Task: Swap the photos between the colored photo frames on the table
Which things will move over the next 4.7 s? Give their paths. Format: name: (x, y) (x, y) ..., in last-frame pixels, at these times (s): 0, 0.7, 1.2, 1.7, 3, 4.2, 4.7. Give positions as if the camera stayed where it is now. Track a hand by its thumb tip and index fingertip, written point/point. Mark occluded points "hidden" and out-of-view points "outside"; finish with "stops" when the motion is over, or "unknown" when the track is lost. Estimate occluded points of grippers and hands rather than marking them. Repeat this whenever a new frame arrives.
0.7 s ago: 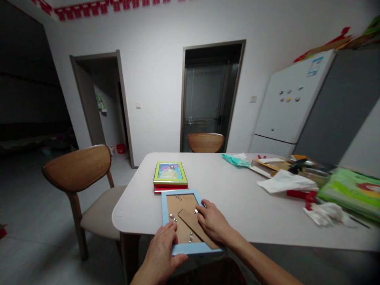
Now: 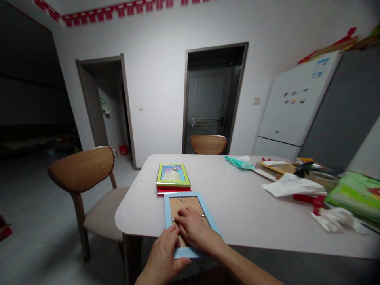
light blue photo frame: (190, 222) (187, 222) (187, 224) (190, 222) (193, 207) (228, 204) (229, 206)
brown backing board with stand: (189, 221) (187, 222) (186, 223) (188, 221) (186, 203) hidden hidden
left hand: (185, 264)/(183, 240) (185, 266)/(182, 246) (183, 265)/(180, 235) (196, 270)/(194, 241) (197, 236)/(192, 231) (189, 213)/(185, 200) (171, 199)/(167, 195)
right hand: (179, 224)/(178, 226) (180, 201)/(181, 205) (181, 198)/(182, 199) (185, 198)/(184, 199) (189, 209)/(184, 208) (214, 191)/(211, 186) (179, 190)/(177, 185)

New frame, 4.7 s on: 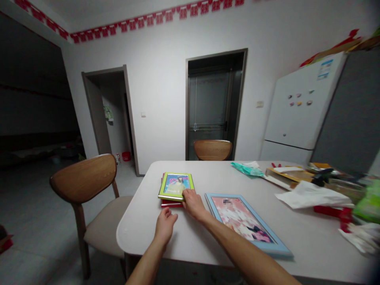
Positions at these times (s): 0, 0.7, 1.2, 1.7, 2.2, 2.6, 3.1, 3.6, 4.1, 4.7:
lime green photo frame: (176, 186) (193, 226) (193, 244) (191, 243) (191, 243) (188, 242) (188, 244) (189, 244) (190, 242) (192, 243)
brown backing board with stand: hidden (190, 241) (197, 252) (193, 249) (189, 252) (185, 248) (180, 253) (182, 255) (190, 256) (193, 255)
left hand: (176, 213)/(172, 208) (195, 260)/(196, 233) outside/(224, 268) (174, 255)/(168, 233) (170, 252)/(164, 232) (169, 251)/(165, 231) (169, 249)/(166, 231) (169, 250)/(167, 231) (170, 250)/(169, 231) (175, 244)/(171, 229)
right hand: (185, 202)/(182, 197) (209, 206)/(205, 194) (212, 234)/(203, 218) (207, 234)/(200, 230) (203, 227)/(200, 232) (180, 214)/(181, 218) (174, 232)/(175, 231) (182, 245)/(177, 240) (195, 267)/(191, 267) (200, 246)/(190, 232)

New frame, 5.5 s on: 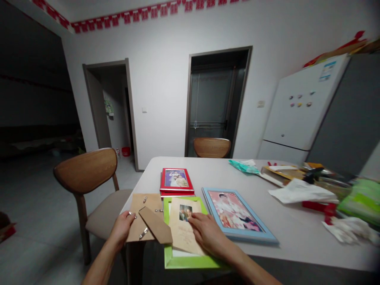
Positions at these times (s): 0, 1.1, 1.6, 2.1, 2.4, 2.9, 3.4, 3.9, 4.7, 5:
lime green photo frame: (189, 230) (191, 229) (195, 219) (191, 226) (188, 229) stops
brown backing board with stand: (148, 218) (139, 218) stops
photo of a girl in a yellow dress: (188, 225) (190, 227) (191, 215) (158, 218) (161, 227) (162, 228) (162, 226) (173, 209) (190, 226) (188, 224)
left hand: (137, 213)/(137, 217) (174, 243)/(173, 225) (203, 244)/(188, 208) (151, 230)/(145, 211) (146, 243)/(142, 229) (147, 259)/(152, 231) (149, 247)/(161, 230) (166, 222)/(165, 212) (182, 260)/(175, 231) (184, 265)/(177, 234)
right hand: (194, 225)/(191, 226) (205, 215)/(200, 202) (202, 198)/(204, 186) (206, 211)/(201, 197) (204, 218)/(198, 208) (202, 221)/(197, 211) (200, 222)/(196, 211) (188, 211)/(182, 211) (199, 214)/(189, 206) (196, 210)/(188, 205)

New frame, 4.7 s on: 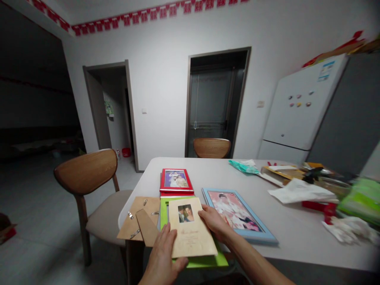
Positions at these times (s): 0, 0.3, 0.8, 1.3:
left hand: (181, 261)/(175, 232) (184, 266)/(177, 234) (188, 269)/(183, 243) (138, 248)/(141, 222)
right hand: (198, 215)/(189, 207) (196, 211)/(188, 206) (194, 211)/(194, 210) (182, 217)/(179, 213)

